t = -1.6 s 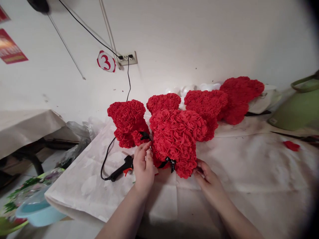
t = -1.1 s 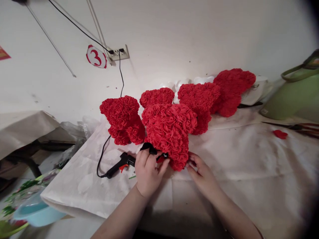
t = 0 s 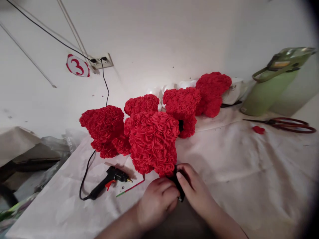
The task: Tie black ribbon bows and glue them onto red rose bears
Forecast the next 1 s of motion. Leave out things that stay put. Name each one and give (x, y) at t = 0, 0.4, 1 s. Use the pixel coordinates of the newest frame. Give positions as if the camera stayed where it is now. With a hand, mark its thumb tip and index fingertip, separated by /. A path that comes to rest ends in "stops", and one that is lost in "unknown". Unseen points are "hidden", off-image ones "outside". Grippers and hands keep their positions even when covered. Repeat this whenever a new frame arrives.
black ribbon bow: (178, 186) (175, 192) (185, 181)
left hand: (176, 193)/(177, 199) (169, 185)/(174, 189) (172, 190)/(177, 185)
right hand: (179, 173)/(176, 170) (175, 201)/(165, 178) (188, 183)/(176, 173)

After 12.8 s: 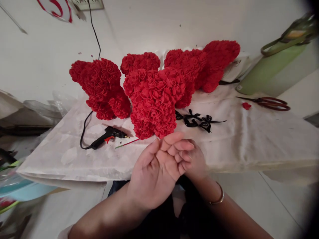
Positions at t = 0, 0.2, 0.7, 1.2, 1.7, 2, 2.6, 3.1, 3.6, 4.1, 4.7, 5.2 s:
left hand: (162, 138)/(184, 134) (159, 138)/(179, 135) (168, 150)/(178, 139) (174, 154)/(180, 140) (172, 157)/(181, 142) (173, 156)/(181, 140) (176, 164)/(170, 141) (173, 168)/(177, 143) (174, 166)/(180, 141) (174, 166)/(183, 143) (172, 165)/(182, 140) (173, 166)/(183, 143)

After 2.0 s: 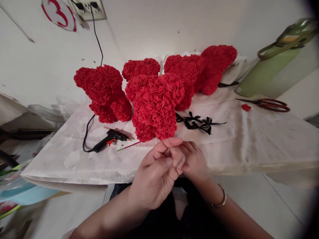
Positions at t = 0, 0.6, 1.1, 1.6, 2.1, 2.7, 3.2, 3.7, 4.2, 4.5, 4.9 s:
left hand: (175, 158)/(181, 142) (178, 165)/(171, 143) (174, 169)/(178, 144) (175, 168)/(180, 143) (176, 168)/(183, 145) (174, 166)/(182, 142) (174, 168)/(183, 145) (175, 168)/(182, 145) (175, 168)/(181, 145) (172, 167)/(176, 143) (174, 164)/(179, 150)
right hand: (177, 153)/(175, 152) (190, 165)/(187, 161) (189, 161)/(185, 162) (193, 160)/(190, 162) (188, 159)/(187, 166) (190, 160)/(187, 159) (188, 161)/(186, 169) (191, 161)/(190, 171) (190, 163)/(189, 170) (193, 159)/(191, 163) (184, 157)/(180, 161)

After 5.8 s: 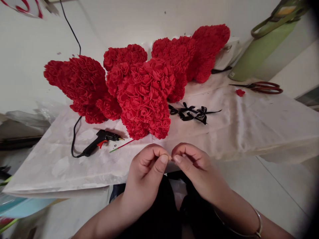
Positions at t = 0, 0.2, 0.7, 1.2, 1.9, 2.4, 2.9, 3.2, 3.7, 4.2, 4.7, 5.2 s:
black ribbon bow: (203, 114) (203, 114) (203, 114) (203, 114) (203, 114) (203, 114) (196, 116) (194, 124) (185, 134) (167, 150) (163, 156) (162, 154)
black ribbon bow: (186, 116) (186, 116) (186, 116) (186, 116) (186, 116) (186, 116) (186, 116) (181, 121) (177, 124) stops
left hand: (167, 156)/(168, 164) (162, 153)/(169, 158) (159, 148)/(170, 151) (162, 163)/(161, 183) (161, 155)/(159, 151) (156, 156)/(159, 158) (159, 160)/(162, 161) (160, 161)/(163, 162) (162, 161)/(165, 160) (165, 156)/(164, 149) (161, 155)/(162, 145) (153, 147)/(156, 141)
right hand: (174, 157)/(175, 164) (177, 152)/(176, 160) (176, 148)/(176, 156) (176, 144)/(175, 150) (171, 149)/(170, 154) (185, 142)/(182, 142) (196, 128)/(193, 126) (190, 136)/(188, 138) (180, 153)/(175, 145) (167, 178)/(157, 166) (174, 167)/(178, 151) (168, 151)/(166, 153)

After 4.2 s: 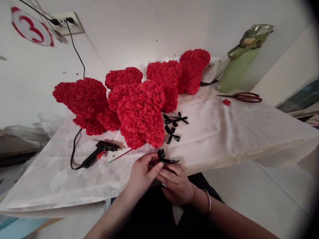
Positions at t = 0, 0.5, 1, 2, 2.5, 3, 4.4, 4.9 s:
black hot glue gun: (101, 148) (101, 148) (101, 148) (101, 148) (101, 148) (101, 148) (100, 149) (91, 154)
black ribbon bow: (162, 158) (159, 163) (158, 161) (148, 157) (147, 157) (159, 161) (156, 173) (156, 175)
left hand: (161, 163)/(161, 157) (158, 163)/(158, 154) (150, 155)/(153, 150) (150, 157)/(149, 158) (150, 158)/(149, 157) (158, 163)/(158, 166) (102, 155)/(94, 153) (98, 159)/(90, 159)
right hand: (164, 187)/(154, 174) (170, 174)/(172, 158) (164, 159)/(162, 161) (162, 165)/(163, 171) (168, 160)/(162, 157) (162, 160)/(161, 160) (164, 171)/(161, 172) (166, 173)/(161, 173)

